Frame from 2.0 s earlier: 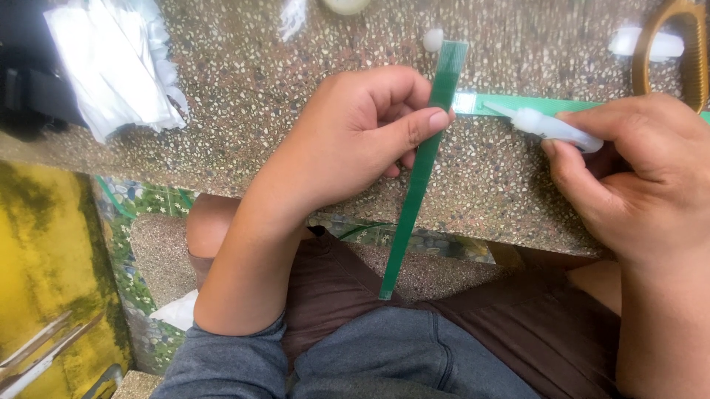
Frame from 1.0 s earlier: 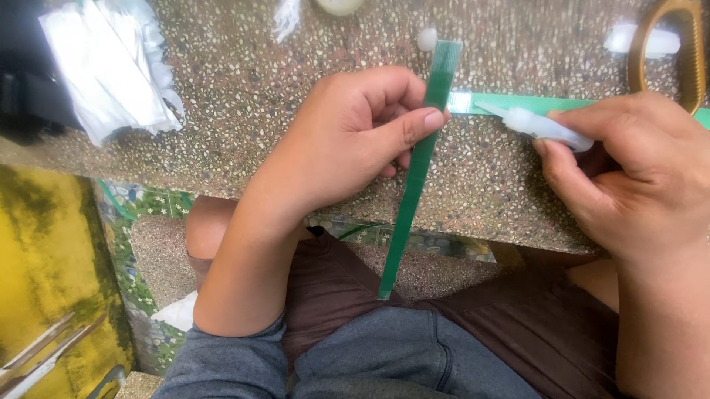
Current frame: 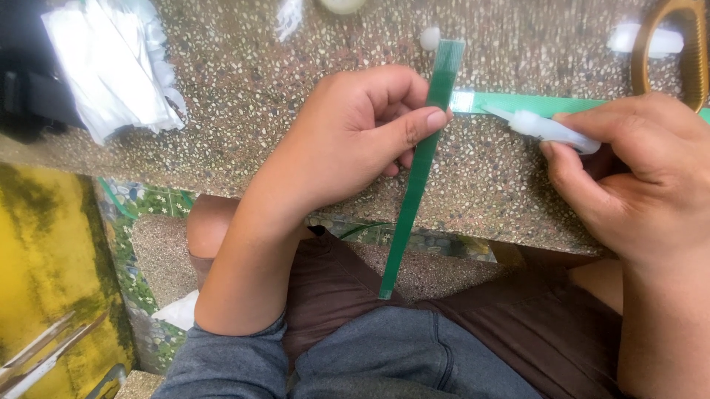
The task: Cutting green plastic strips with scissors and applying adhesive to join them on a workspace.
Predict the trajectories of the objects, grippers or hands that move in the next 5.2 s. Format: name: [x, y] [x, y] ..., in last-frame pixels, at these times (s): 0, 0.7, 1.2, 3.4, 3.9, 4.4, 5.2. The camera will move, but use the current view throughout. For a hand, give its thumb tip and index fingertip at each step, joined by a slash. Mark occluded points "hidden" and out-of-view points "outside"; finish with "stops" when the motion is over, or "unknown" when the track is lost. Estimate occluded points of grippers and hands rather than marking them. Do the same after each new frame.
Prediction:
short dark green plastic strip: [419, 171] [420, 170] [420, 170] [428, 191] [437, 196] [459, 197] [510, 252]
small white glue bottle: [548, 129] [553, 128] [586, 129] hidden hidden hidden hidden
left hand: [441, 120]/[429, 131] [442, 119]/[430, 129] [441, 121]/[429, 131] [447, 123]/[434, 140] [454, 127]/[441, 143] [471, 131]/[463, 147] [497, 143]/[480, 73]
right hand: [548, 132]/[564, 120] [553, 134]/[566, 118] [581, 145]/[599, 119] unknown

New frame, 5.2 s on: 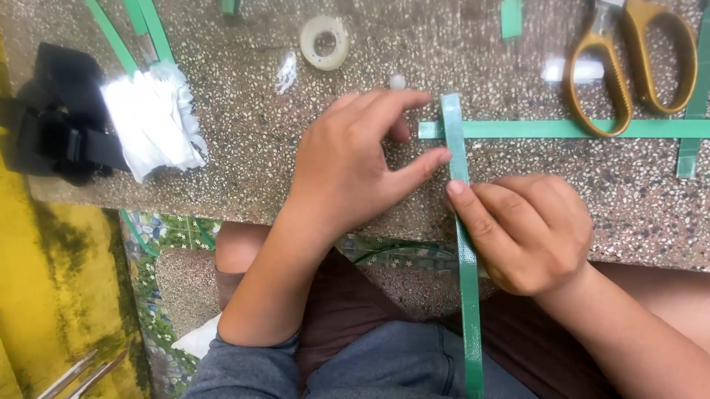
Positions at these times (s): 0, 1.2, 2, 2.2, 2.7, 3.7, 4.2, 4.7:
short dark green plastic strip: [466, 244] [454, 241] [450, 243] stops
left hand: [448, 157]/[429, 104] [442, 152]/[439, 99] [440, 154]/[442, 102] [441, 155]/[440, 103] [440, 154]/[442, 104] stops
right hand: [467, 210]/[452, 185] [436, 203]/[441, 172] [433, 205]/[439, 175] [432, 206]/[437, 175] [429, 206]/[437, 175] [427, 206]/[434, 170] [428, 207]/[435, 170] [434, 207]/[436, 171]

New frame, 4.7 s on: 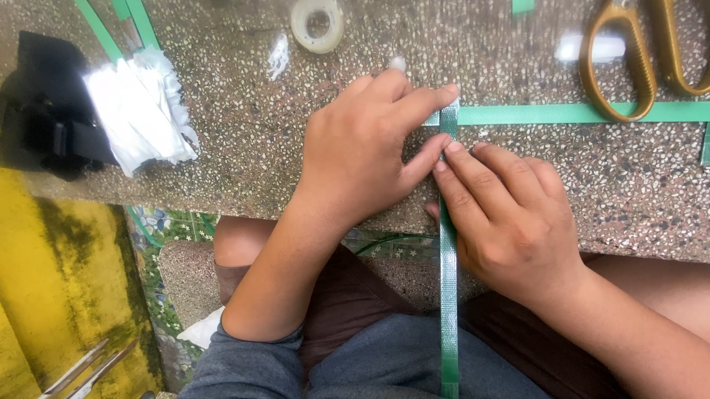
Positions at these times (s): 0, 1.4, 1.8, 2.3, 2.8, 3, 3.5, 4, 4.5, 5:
short dark green plastic strip: [448, 239] [443, 220] stops
left hand: [444, 136]/[447, 93] [442, 135]/[447, 95] [442, 137]/[446, 95] [448, 151]/[447, 92] [454, 152]/[447, 94] [451, 152]/[446, 94] [447, 152]/[445, 96] [448, 145]/[447, 101] stops
right hand: [436, 200]/[437, 161] [483, 149]/[461, 120] [477, 140]/[468, 127] [475, 145]/[466, 127] [522, 120]/[483, 97] [479, 133]/[459, 119] [467, 134]/[470, 131] stops

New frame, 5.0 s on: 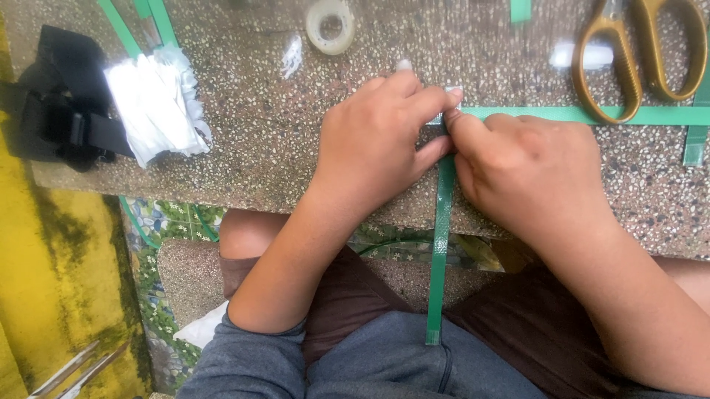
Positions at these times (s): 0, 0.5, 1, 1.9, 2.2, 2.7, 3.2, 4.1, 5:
gold-handled scissors: [619, 13] [619, 13] [619, 13] [619, 13] [619, 13] [619, 13] [619, 13] [619, 13] [663, 22]
left hand: [450, 137]/[444, 104] [456, 145]/[444, 100] [456, 142]/[449, 94] [459, 141]/[451, 87] [461, 144]/[450, 75] [457, 145]/[452, 80] stops
right hand: [470, 129]/[468, 129] [504, 122]/[472, 112] [500, 126]/[469, 106] [503, 124]/[471, 105] [502, 123]/[470, 103] [505, 117]/[471, 100] [561, 90]/[550, 89] [682, 13]/[699, 20] [627, 46]/[593, 50]

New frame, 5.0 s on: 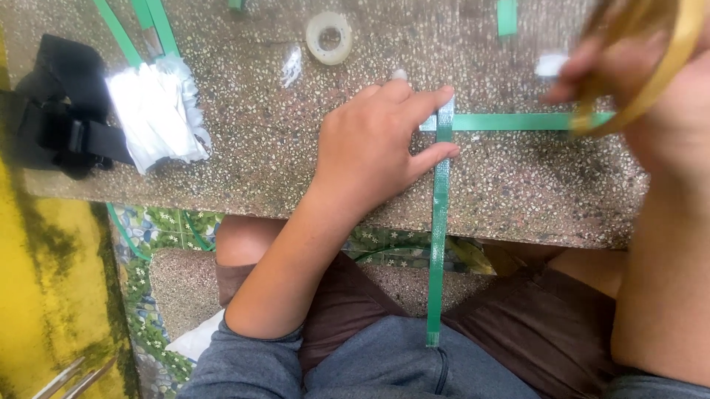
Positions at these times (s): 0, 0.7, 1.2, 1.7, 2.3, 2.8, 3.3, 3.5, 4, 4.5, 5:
gold-handled scissors: [635, 39] [503, 112] [504, 86] [495, 85] [488, 89] [568, 89] [585, 99] [580, 100] [562, 110] [527, 122] [504, 122]
left hand: [455, 151]/[445, 92] [445, 148]/[423, 113] [446, 152]/[436, 104] [436, 133]/[446, 98] [442, 132]/[433, 131] [462, 122]/[469, 103] [457, 166]/[450, 85] [455, 163]/[447, 92] [452, 161]/[448, 91] [454, 161]/[447, 92] [457, 151]/[439, 102]
right hand: [605, 59]/[574, 63] [432, 114]/[449, 80] [443, 107]/[451, 81] [454, 98]/[461, 78] [441, 113]/[461, 84] [472, 130]/[569, 14] [499, 97]/[501, 91] [495, 104]/[493, 102] [501, 114]/[482, 129] [469, 131]/[487, 147] [461, 130]/[480, 145]

